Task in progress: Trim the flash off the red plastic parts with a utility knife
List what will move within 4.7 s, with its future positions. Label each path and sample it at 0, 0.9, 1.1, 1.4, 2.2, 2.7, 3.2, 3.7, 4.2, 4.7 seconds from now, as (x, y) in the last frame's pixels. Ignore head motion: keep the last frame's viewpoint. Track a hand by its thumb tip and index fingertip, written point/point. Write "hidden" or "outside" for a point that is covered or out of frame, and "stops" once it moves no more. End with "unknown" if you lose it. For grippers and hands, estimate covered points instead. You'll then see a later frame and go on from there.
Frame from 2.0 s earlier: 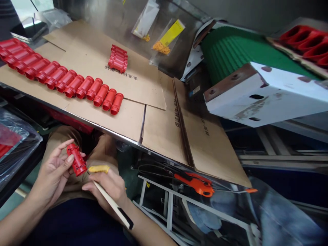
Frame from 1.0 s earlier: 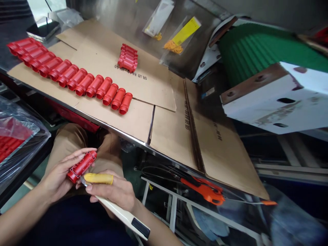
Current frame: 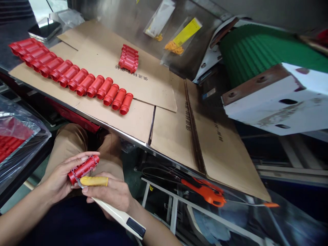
white utility knife: (116, 214) (122, 204) (121, 203) (119, 208) (122, 208) (126, 194) (120, 194) (116, 199) (116, 201) (118, 200)
red plastic tube part: (84, 169) (78, 157) (79, 158) (78, 159) (76, 161) (79, 162) (79, 160) (82, 164) stops
left hand: (90, 157)/(96, 153) (77, 151)/(76, 143) (77, 153)/(72, 145) (79, 157)/(69, 151) (73, 159)/(65, 155) (77, 158)/(71, 153) (77, 157)/(71, 151) (84, 164)/(79, 161) (85, 165)/(80, 162) (86, 166)/(81, 163)
right hand: (86, 200)/(79, 192) (96, 186)/(94, 177) (95, 184)/(92, 172) (96, 182)/(92, 172) (98, 183)/(96, 175) (98, 179)/(97, 175) (120, 212)/(106, 212) (91, 178)/(88, 166) (95, 178)/(90, 170) (93, 179)/(91, 169)

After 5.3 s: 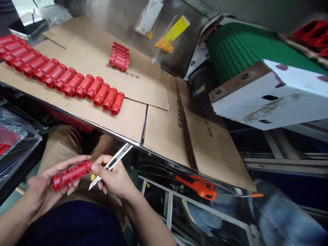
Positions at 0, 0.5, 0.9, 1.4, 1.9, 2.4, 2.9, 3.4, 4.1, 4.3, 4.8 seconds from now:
white utility knife: (111, 164) (117, 203) (116, 205) (117, 201) (121, 199) (113, 208) (110, 213) (135, 181) (141, 189) (145, 193) (137, 173)
red plastic tube part: (73, 174) (65, 167) (64, 170) (65, 169) (67, 170) (65, 176) (67, 171) (74, 165) (105, 129) (110, 124) (126, 106)
left hand: (55, 169)/(83, 159) (73, 167)/(70, 158) (76, 170)/(72, 161) (76, 170)/(71, 161) (77, 171)/(70, 161) (79, 176)/(72, 168) (80, 172)/(72, 163) (85, 168)/(78, 158) unknown
right hand: (84, 164)/(91, 171) (90, 182)/(86, 174) (91, 183)/(85, 174) (91, 181)/(86, 175) (94, 184)/(90, 176) (90, 182)/(87, 170) (92, 179)/(87, 172) (111, 166)/(109, 161) (117, 177)/(112, 170) (119, 180)/(114, 171) (123, 166)/(115, 165)

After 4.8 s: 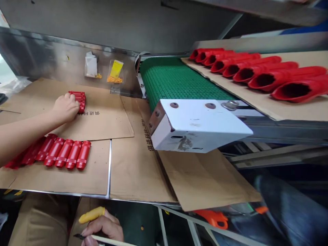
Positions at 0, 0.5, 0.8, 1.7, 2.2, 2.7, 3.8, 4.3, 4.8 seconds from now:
white utility knife: (108, 241) (98, 231) outside outside outside outside outside outside outside
red plastic tube part: (78, 110) outside outside outside outside outside outside outside outside
left hand: (76, 106)/(77, 109) outside outside outside outside/(28, 245) outside/(32, 223) outside/(30, 234) outside/(28, 234) outside
right hand: (84, 240)/(81, 237) (57, 241)/(65, 236) outside outside outside outside outside outside outside

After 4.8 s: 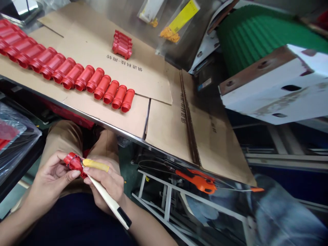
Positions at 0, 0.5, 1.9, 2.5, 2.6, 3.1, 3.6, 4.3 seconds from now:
white utility knife: (108, 200) (111, 200) (119, 193) (118, 200) (118, 200) (117, 200) (120, 194) (123, 177)
red plastic tube part: (75, 164) (77, 164) (69, 161) (69, 163) (69, 164) (68, 163) (69, 163) (75, 162)
left hand: (80, 168)/(75, 165) (82, 168)/(77, 166) (77, 165)/(73, 155) (77, 169)/(75, 157) (78, 170)/(75, 157) (75, 168)/(73, 157) (75, 167)/(74, 157) (78, 163)/(72, 143)
right hand: (86, 178)/(81, 169) (89, 177)/(83, 171) (92, 175)/(90, 167) (89, 184)/(84, 172) (90, 184)/(84, 174) (89, 181)/(87, 175) (91, 180)/(90, 177) (95, 170)/(93, 167)

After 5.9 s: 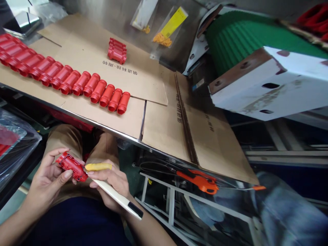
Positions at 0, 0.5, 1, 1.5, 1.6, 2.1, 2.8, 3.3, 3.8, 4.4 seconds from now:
white utility knife: (116, 195) (132, 187) (115, 209) (117, 185) (113, 190) (113, 193) (113, 197) (116, 200) (114, 200) (103, 214)
red plastic tube part: (72, 167) (74, 167) (74, 165) (79, 174) (79, 174) (79, 174) (79, 175) (79, 175) (80, 176) (74, 172)
left hand: (77, 168)/(68, 149) (73, 164)/(73, 147) (74, 163)/(75, 144) (76, 169)/(75, 156) (77, 171)/(75, 158) (77, 172)/(77, 159) (79, 173)/(77, 161) (80, 172)/(78, 161) (81, 174)/(78, 162) (78, 172)/(70, 163)
right hand: (89, 184)/(86, 177) (106, 170)/(102, 166) (85, 199)/(79, 191) (93, 175)/(89, 168) (89, 175)/(85, 168) (89, 177)/(84, 169) (89, 178)/(84, 172) (90, 184)/(86, 176) (88, 182)/(86, 174) (88, 182)/(83, 177)

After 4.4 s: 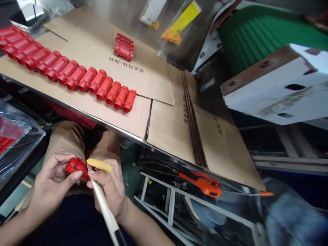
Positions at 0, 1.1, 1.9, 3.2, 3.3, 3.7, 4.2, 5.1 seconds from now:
white utility knife: (107, 212) (148, 192) (156, 166) (123, 187) (121, 186) (121, 195) (121, 206) (113, 211)
red plastic tube part: (77, 168) (134, 111) (138, 104) stops
red plastic tube part: (124, 53) (124, 53) (94, 154) (84, 165) (83, 163) (80, 158) (78, 159) (82, 168)
left hand: (81, 168)/(74, 159) (147, 99)/(146, 93) (87, 162)/(93, 145) (78, 153)/(74, 158) (77, 152)/(76, 155) (83, 155)/(76, 143) (79, 155)/(77, 143) (83, 159)/(92, 154)
right hand: (92, 180)/(88, 174) (127, 173)/(124, 175) (124, 157)/(123, 159) (95, 170)/(94, 176) (94, 170)/(93, 175) (101, 171)/(98, 163) (93, 188)/(88, 179) (81, 199)/(74, 185)

